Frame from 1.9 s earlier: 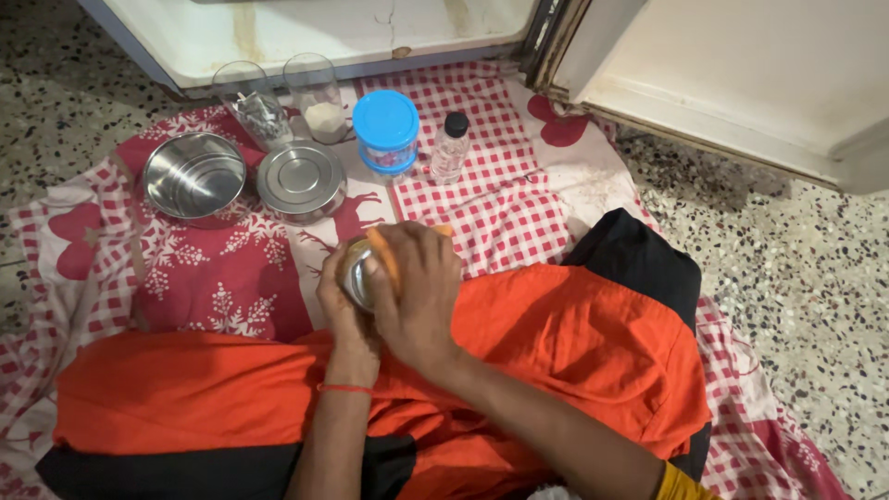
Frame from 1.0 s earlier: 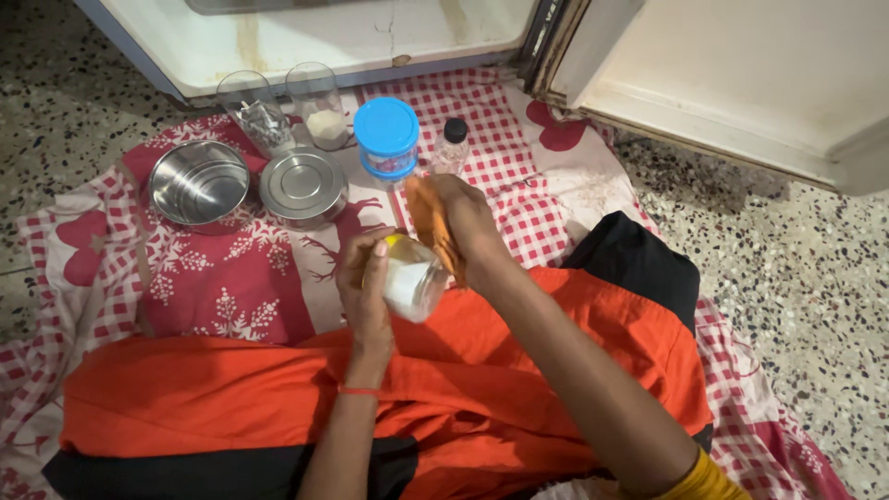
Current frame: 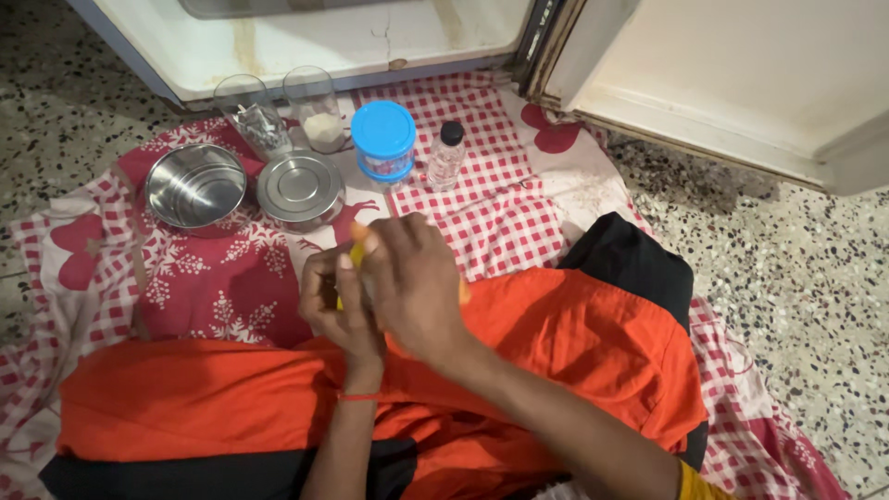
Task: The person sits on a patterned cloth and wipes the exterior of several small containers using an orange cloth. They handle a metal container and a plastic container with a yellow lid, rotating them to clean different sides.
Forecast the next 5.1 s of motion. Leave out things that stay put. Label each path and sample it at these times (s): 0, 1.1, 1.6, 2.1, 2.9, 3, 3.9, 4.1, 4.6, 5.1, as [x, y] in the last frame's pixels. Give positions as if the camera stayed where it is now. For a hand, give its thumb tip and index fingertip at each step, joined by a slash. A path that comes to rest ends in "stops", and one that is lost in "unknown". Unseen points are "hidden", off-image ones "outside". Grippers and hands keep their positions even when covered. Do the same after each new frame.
small clear jar with yellow lid: [361, 271] [367, 266] [402, 277] [374, 280] [371, 278] [386, 282] [382, 290] [381, 292] [386, 293] [391, 294]
orange cloth: [396, 253] [402, 255] [439, 272] [392, 239] [415, 244] [385, 218] [458, 272] [373, 229] [437, 271] [397, 241]
left hand: [342, 263]/[353, 264] [345, 254]/[356, 268] [400, 268]/[387, 244] [364, 252]/[365, 237] [365, 272]/[369, 245] [387, 281]/[382, 258] [341, 246]/[370, 260] [331, 257]/[359, 255] [374, 262]/[378, 259] [340, 258]/[365, 259]
right hand: [375, 248]/[373, 233] [377, 247]/[375, 228] [418, 225]/[404, 238] [375, 234]/[379, 215] [388, 224]/[386, 212] [401, 207]/[393, 209] [354, 244]/[364, 232] [388, 218]/[381, 227] [318, 277]/[333, 240] [400, 224]/[383, 229]

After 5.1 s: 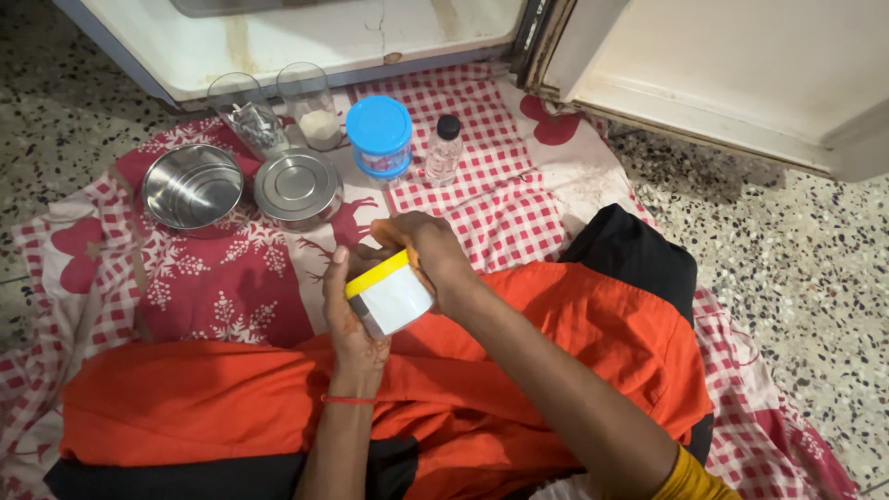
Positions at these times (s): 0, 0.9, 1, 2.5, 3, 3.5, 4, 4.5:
orange cloth: [394, 239] [379, 238] [384, 236] [446, 271] [376, 237] [443, 272] [382, 234] [399, 260]
right hand: [397, 222]/[381, 227] [393, 219]/[377, 228] [395, 218]/[374, 228] [340, 261]/[350, 237] [386, 222]/[372, 232] [330, 260]/[342, 240] [391, 222]/[380, 226] [345, 244]/[354, 229]

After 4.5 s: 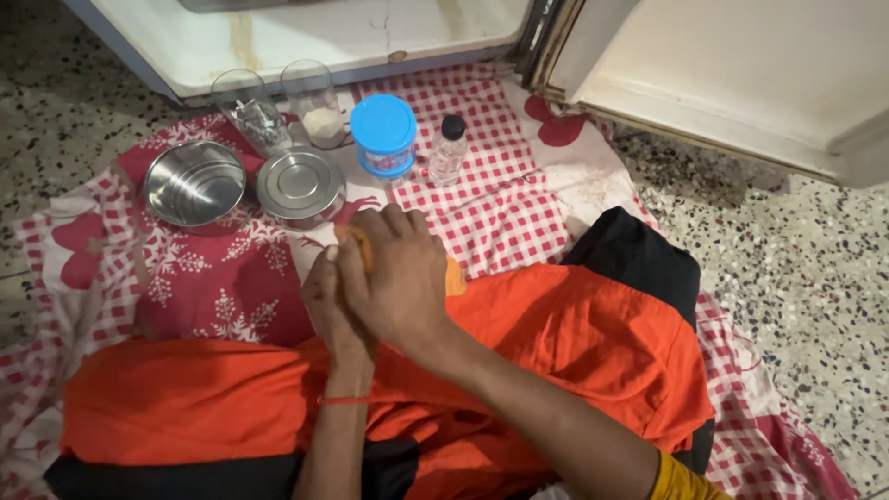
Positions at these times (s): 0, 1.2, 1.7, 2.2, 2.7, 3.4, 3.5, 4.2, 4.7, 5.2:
small clear jar with yellow lid: hidden [371, 298] [382, 286] [371, 298] [403, 276] [363, 298] [370, 290] [376, 285] stops
orange cloth: [403, 260] [383, 237] [379, 225] [379, 228] [428, 256] [369, 231] [376, 214] [373, 250] [418, 274] [444, 276]
left hand: [334, 250]/[355, 257] [336, 252]/[368, 261] [342, 256]/[367, 258] [337, 251]/[363, 253] [365, 253]/[369, 257] [313, 250]/[351, 254] [311, 258]/[353, 254] [322, 256]/[344, 273] [323, 254]/[357, 260] [341, 247]/[356, 268]
right hand: [348, 242]/[358, 228] [366, 234]/[371, 223] [389, 219]/[378, 223] [367, 227]/[364, 220] [408, 211]/[392, 221] [351, 225]/[356, 211] [370, 216]/[371, 212] [345, 246]/[349, 225] [388, 225]/[370, 237] [358, 241]/[370, 223]

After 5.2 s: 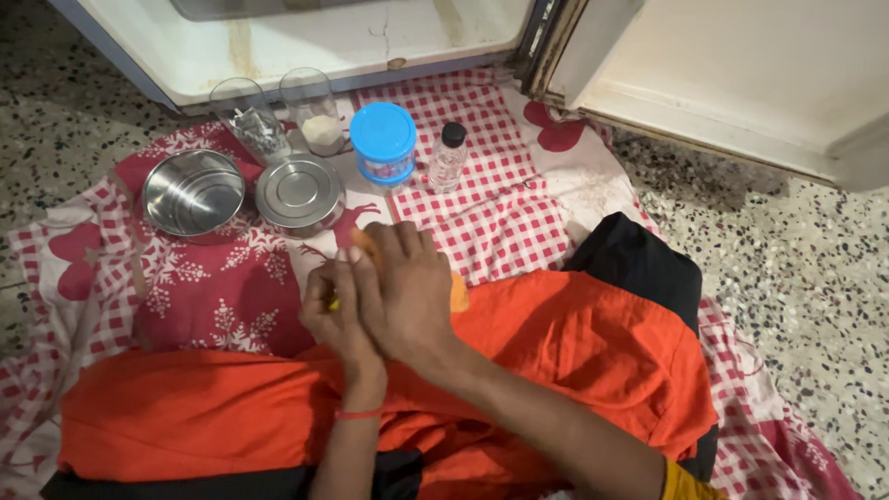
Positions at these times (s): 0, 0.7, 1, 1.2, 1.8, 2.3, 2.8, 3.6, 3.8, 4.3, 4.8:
small clear jar with yellow lid: [379, 294] [374, 296] [379, 301] [383, 304] [403, 287] [368, 297] [383, 295] [407, 291] [406, 289] [391, 298] hidden
orange cloth: [447, 287] [384, 239] [402, 277] [392, 238] [401, 231] [382, 245] [447, 285] [442, 285] [413, 221] [393, 233] [412, 273]
left hand: [343, 258]/[358, 278] [344, 262]/[364, 281] [338, 262]/[361, 287] [346, 266]/[364, 282] [362, 260]/[385, 263] [340, 259]/[366, 275] [338, 265]/[360, 266] [351, 271]/[379, 264] [386, 263]/[393, 266] [359, 273]/[374, 269] [327, 270]/[353, 275]
right hand: [361, 253]/[372, 234] [375, 235]/[374, 229] [351, 263]/[354, 242] [384, 235]/[376, 236] [411, 219]/[403, 228] [368, 246]/[370, 231] [355, 272]/[362, 240] [405, 230]/[389, 244] [405, 219]/[404, 223] [391, 226]/[376, 231] [356, 286]/[361, 239]

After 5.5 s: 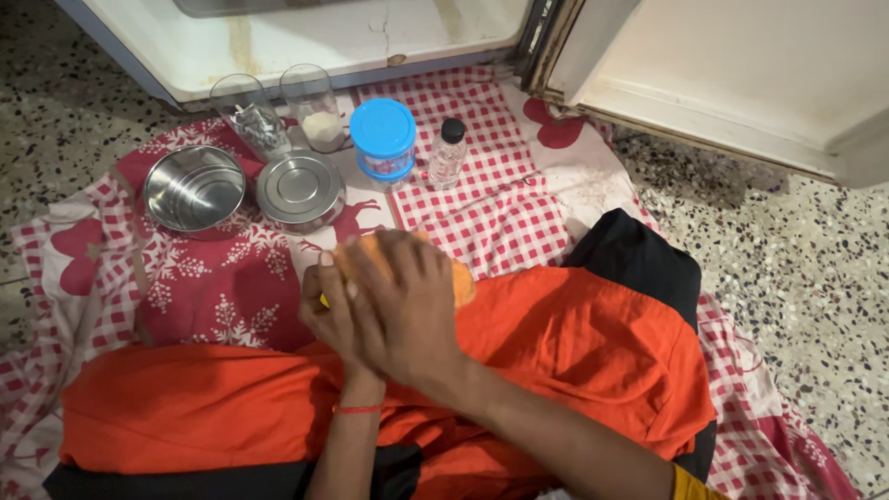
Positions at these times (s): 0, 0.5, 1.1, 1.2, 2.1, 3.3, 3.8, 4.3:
small clear jar with yellow lid: hidden [371, 288] [371, 291] [370, 292] [371, 288] [401, 258] [366, 288] [362, 288]
orange cloth: [406, 268] [412, 274] [408, 262] [399, 266] [403, 259] [435, 262] [399, 260] [400, 264]
left hand: [344, 266]/[350, 263] [323, 268]/[351, 266] [334, 255]/[369, 250] [335, 258]/[367, 250] [326, 269]/[354, 259] [370, 254]/[374, 241] [330, 263]/[358, 256] [315, 266]/[355, 256]
right hand: [356, 288]/[356, 242] [394, 236]/[379, 241] [370, 277]/[372, 243] [374, 266]/[373, 240] [387, 233]/[376, 227] [416, 208]/[402, 207] [379, 251]/[374, 233] [385, 250]/[381, 240]

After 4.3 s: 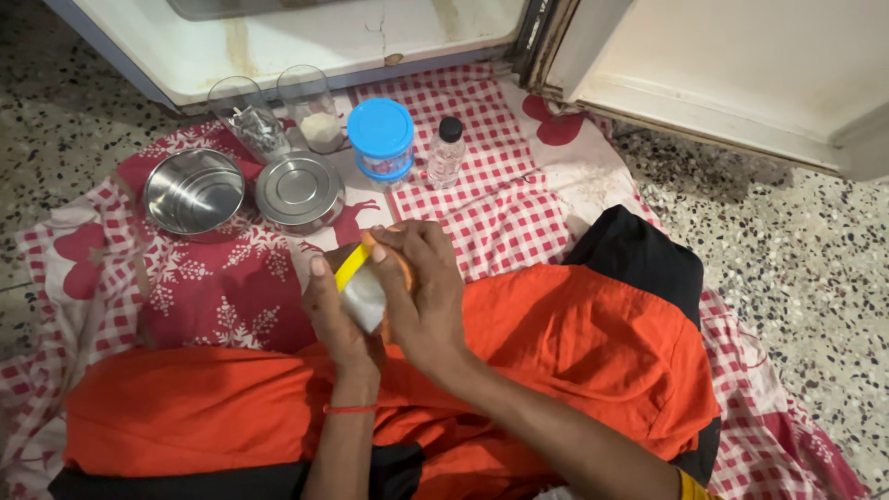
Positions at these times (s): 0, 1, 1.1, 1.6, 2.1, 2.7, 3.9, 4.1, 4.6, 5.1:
small clear jar with yellow lid: [361, 290] [372, 282] [371, 287] [381, 281] [386, 280] [383, 290] [358, 264] [374, 291] [375, 257] [387, 286]
orange cloth: [397, 267] [433, 261] [416, 267] [503, 232] [482, 225] [411, 243] [404, 277] [403, 268] [417, 276] [429, 305]
left hand: [314, 270]/[355, 259] [330, 258]/[359, 247] [343, 253]/[360, 248] [339, 256]/[366, 246] [351, 254]/[370, 249] [345, 265]/[372, 260] [336, 261]/[364, 260] [338, 258]/[366, 255] [331, 257]/[363, 275] [332, 264]/[367, 251]
right hand: [382, 253]/[378, 243] [394, 276]/[404, 240] [383, 283]/[394, 243] [493, 211]/[496, 194] [527, 173]/[492, 174] [395, 237]/[400, 234] [353, 319]/[346, 289] [389, 263]/[391, 243] [365, 301]/[371, 276] [415, 239]/[402, 248]

